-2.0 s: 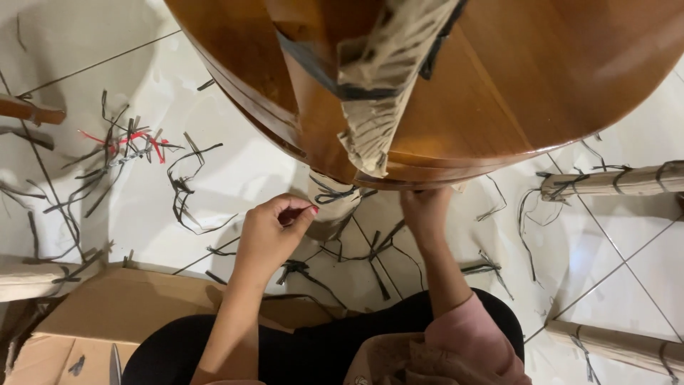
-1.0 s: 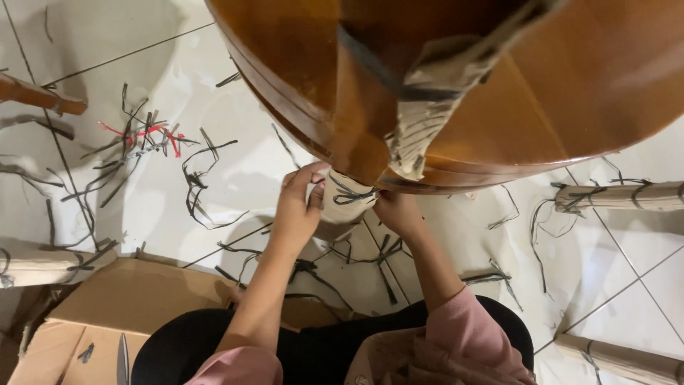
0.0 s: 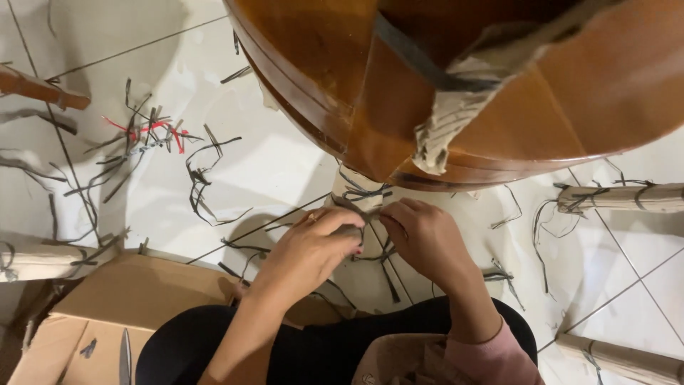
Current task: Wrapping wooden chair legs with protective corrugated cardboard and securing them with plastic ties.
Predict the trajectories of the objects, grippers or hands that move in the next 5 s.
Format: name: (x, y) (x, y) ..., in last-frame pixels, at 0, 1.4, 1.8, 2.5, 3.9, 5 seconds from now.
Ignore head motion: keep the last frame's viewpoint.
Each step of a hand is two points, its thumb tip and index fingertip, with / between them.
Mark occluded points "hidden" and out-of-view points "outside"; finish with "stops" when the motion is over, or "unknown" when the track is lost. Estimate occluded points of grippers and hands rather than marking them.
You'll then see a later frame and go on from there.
left hand: (350, 248)/(358, 250) (367, 224)/(370, 231) (361, 227)/(365, 232) (353, 226)/(365, 226) (358, 218)/(359, 209) (348, 229)/(345, 228)
right hand: (385, 217)/(387, 223) (371, 226)/(374, 220) (371, 225)/(371, 220) (369, 222)/(371, 217) (372, 216)/(365, 217) (379, 221)/(365, 236)

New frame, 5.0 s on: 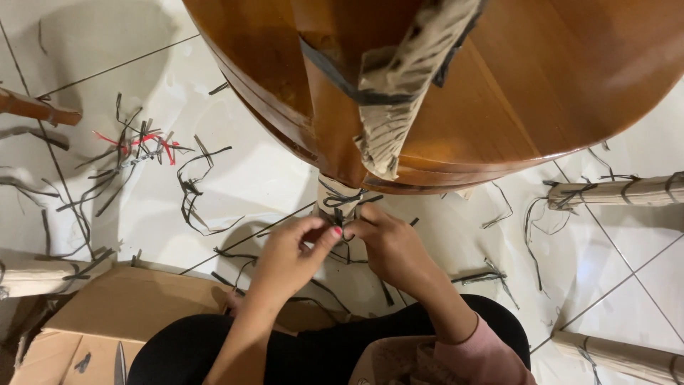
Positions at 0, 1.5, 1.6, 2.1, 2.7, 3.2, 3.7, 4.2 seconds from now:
black plastic tie string: (339, 219) (325, 220) (324, 221) (321, 219) (328, 215) (331, 212) (333, 212) (337, 221)
left hand: (337, 234)/(334, 233) (311, 211)/(325, 218) (309, 210)/(323, 218) (302, 208)/(316, 215) (301, 212)/(312, 216) (321, 214)/(324, 210) (332, 215)/(326, 212) (326, 218)/(327, 221)
right hand: (368, 225)/(354, 241) (343, 245)/(338, 251) (328, 252)/(327, 258) (322, 255)/(326, 261) (350, 231)/(351, 239) (349, 232)/(351, 242) stops

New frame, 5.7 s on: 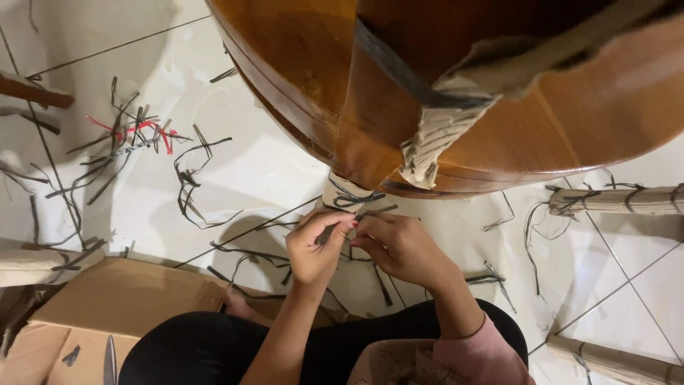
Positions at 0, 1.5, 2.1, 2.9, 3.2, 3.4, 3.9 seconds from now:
black plastic tie string: (358, 217) (344, 211) (341, 211) (342, 216) stops
left hand: (355, 217)/(355, 214) (338, 219)/(333, 210) (338, 224)/(332, 223) (344, 224)/(317, 202) (339, 223)/(308, 217) (337, 223)/(307, 225) (330, 220)/(310, 223)
right hand: (359, 235)/(357, 239) (362, 218)/(347, 221) (357, 215)/(344, 214) (351, 227)/(352, 222) (360, 214)/(356, 215) (369, 209)/(366, 210) (372, 204)/(369, 207)

